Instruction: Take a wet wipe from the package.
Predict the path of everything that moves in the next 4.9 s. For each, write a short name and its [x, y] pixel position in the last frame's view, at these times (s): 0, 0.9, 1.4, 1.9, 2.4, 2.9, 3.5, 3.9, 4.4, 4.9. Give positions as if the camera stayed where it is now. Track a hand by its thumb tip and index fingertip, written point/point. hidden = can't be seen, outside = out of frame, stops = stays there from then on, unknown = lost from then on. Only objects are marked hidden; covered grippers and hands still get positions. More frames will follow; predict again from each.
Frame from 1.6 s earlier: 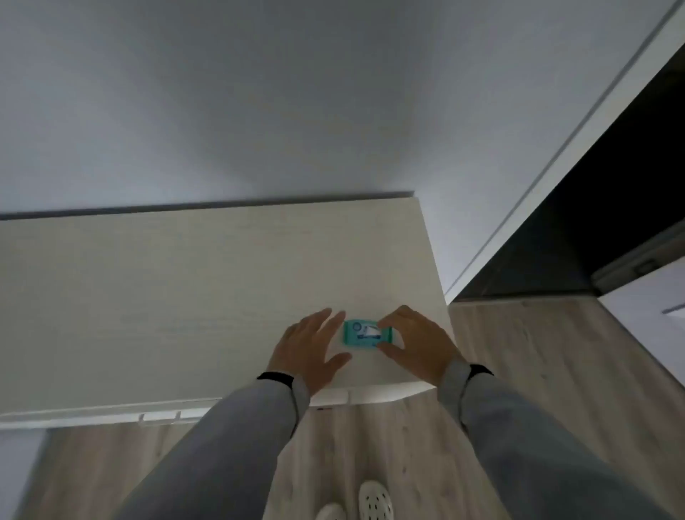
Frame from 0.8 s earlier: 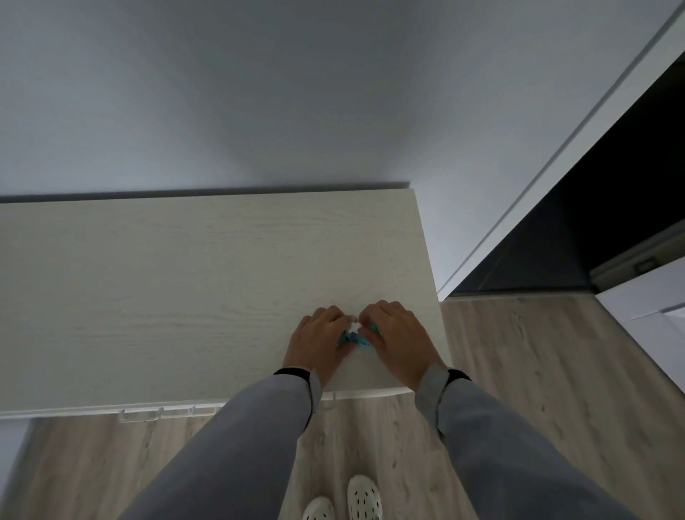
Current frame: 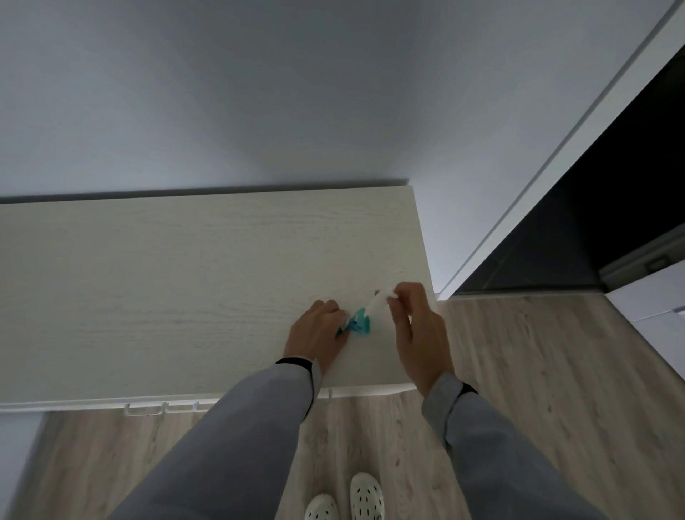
white wet wipe: [377, 303] [331, 285] [309, 307] [12, 509] hidden hidden hidden hidden hidden hidden
left hand: [344, 326]/[341, 326] [318, 285]/[316, 271] [274, 311]/[270, 324] outside unknown
right hand: [390, 300]/[390, 299] [324, 285]/[340, 242] [325, 295]/[353, 303] outside/[51, 473] unknown

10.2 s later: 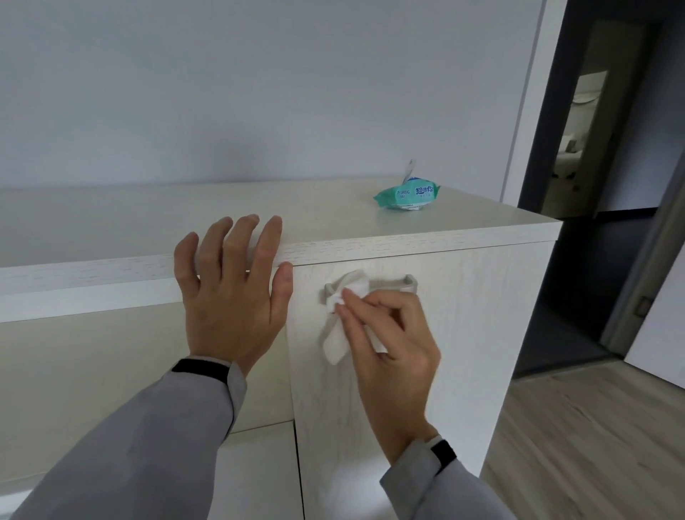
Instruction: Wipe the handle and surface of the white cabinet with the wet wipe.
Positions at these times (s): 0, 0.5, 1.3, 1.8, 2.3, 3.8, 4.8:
white wet wipe: [345, 308] [341, 310] [346, 310] [378, 302] [356, 302] outside outside
left hand: [270, 257]/[257, 219] [269, 257]/[257, 219] [267, 257]/[256, 219] [268, 255]/[252, 222] [256, 269]/[258, 220] outside outside
right hand: [354, 308]/[358, 292] [360, 308]/[359, 293] [365, 311]/[365, 292] [401, 301]/[401, 290] [373, 303]/[387, 294] outside outside

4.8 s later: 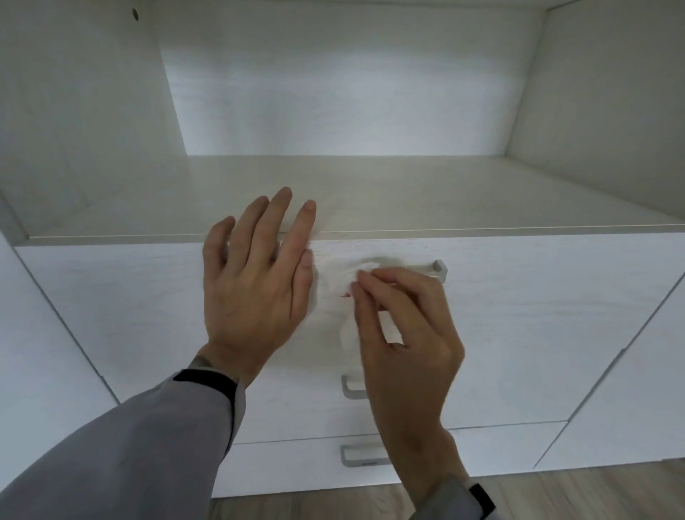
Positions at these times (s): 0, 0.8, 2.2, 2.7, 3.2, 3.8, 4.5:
white wet wipe: [351, 293] [419, 292] [346, 293] [336, 296] [355, 292] [368, 293] [444, 391]
left hand: [293, 247]/[295, 201] [293, 244]/[295, 202] [294, 250]/[284, 204] [291, 257]/[278, 209] [295, 257]/[281, 208] [306, 260]/[279, 208] [303, 270]/[280, 216]
right hand: [370, 287]/[377, 278] [443, 287]/[444, 280] [367, 289]/[370, 281] [348, 285]/[352, 278] [376, 287]/[380, 278] [393, 288]/[396, 281] [471, 390]/[478, 384]

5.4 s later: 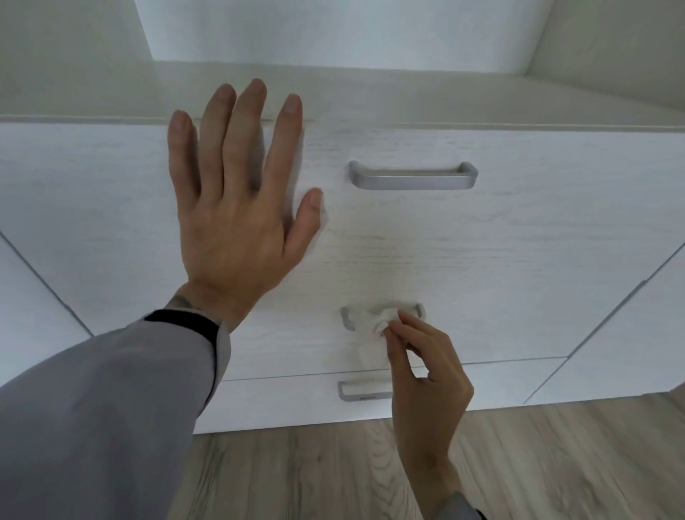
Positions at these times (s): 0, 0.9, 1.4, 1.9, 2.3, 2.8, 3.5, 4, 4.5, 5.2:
white wet wipe: [376, 327] [398, 327] [392, 332] [420, 331] [355, 328] [349, 327] [371, 324] [410, 404] [381, 402] [360, 395]
left hand: [299, 177]/[269, 97] [297, 270]/[287, 222] [299, 273]/[288, 225] [298, 271]/[285, 222] [298, 271]/[284, 221] [296, 272]/[278, 222] [298, 273]/[279, 222] [293, 271]/[278, 223] [301, 338]/[301, 303] [301, 334]/[300, 300]
right hand: [392, 335]/[393, 328] [416, 331]/[416, 324] [409, 330]/[410, 323] [439, 333]/[438, 327] [373, 331]/[373, 320] [365, 333]/[364, 321] [388, 332]/[390, 323] [426, 394]/[430, 389] [381, 412]/[388, 388] [359, 407]/[363, 390]

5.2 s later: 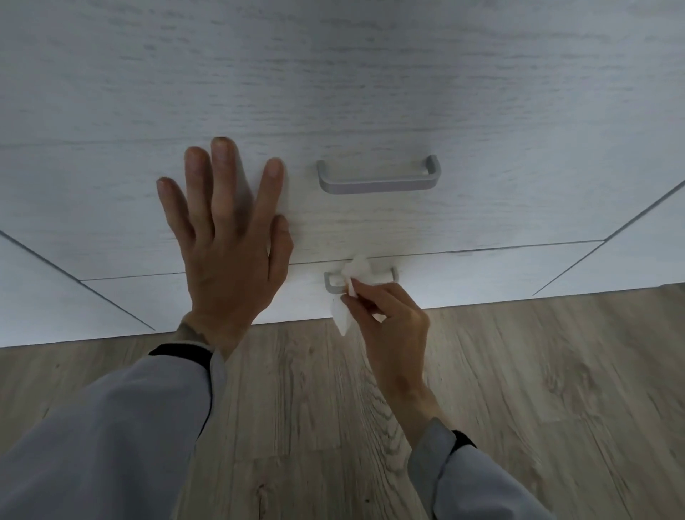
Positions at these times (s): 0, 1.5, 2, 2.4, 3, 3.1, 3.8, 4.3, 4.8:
white wet wipe: [350, 287] [392, 289] [375, 282] [340, 278] [330, 282] [359, 282] [377, 281] [176, 16] hidden
left hand: [270, 212]/[258, 158] [272, 213]/[257, 158] [272, 213]/[257, 158] [274, 214]/[259, 160] [274, 217]/[260, 162] [273, 218]/[261, 162] [267, 231]/[257, 167] [113, 224]/[89, 73] unknown
right hand: [349, 300]/[354, 281] [413, 291]/[408, 283] [376, 296]/[384, 284] [341, 295]/[346, 286] [339, 294]/[341, 284] [370, 292]/[373, 283] [386, 292]/[386, 286] [183, 23]/[219, 52] unknown

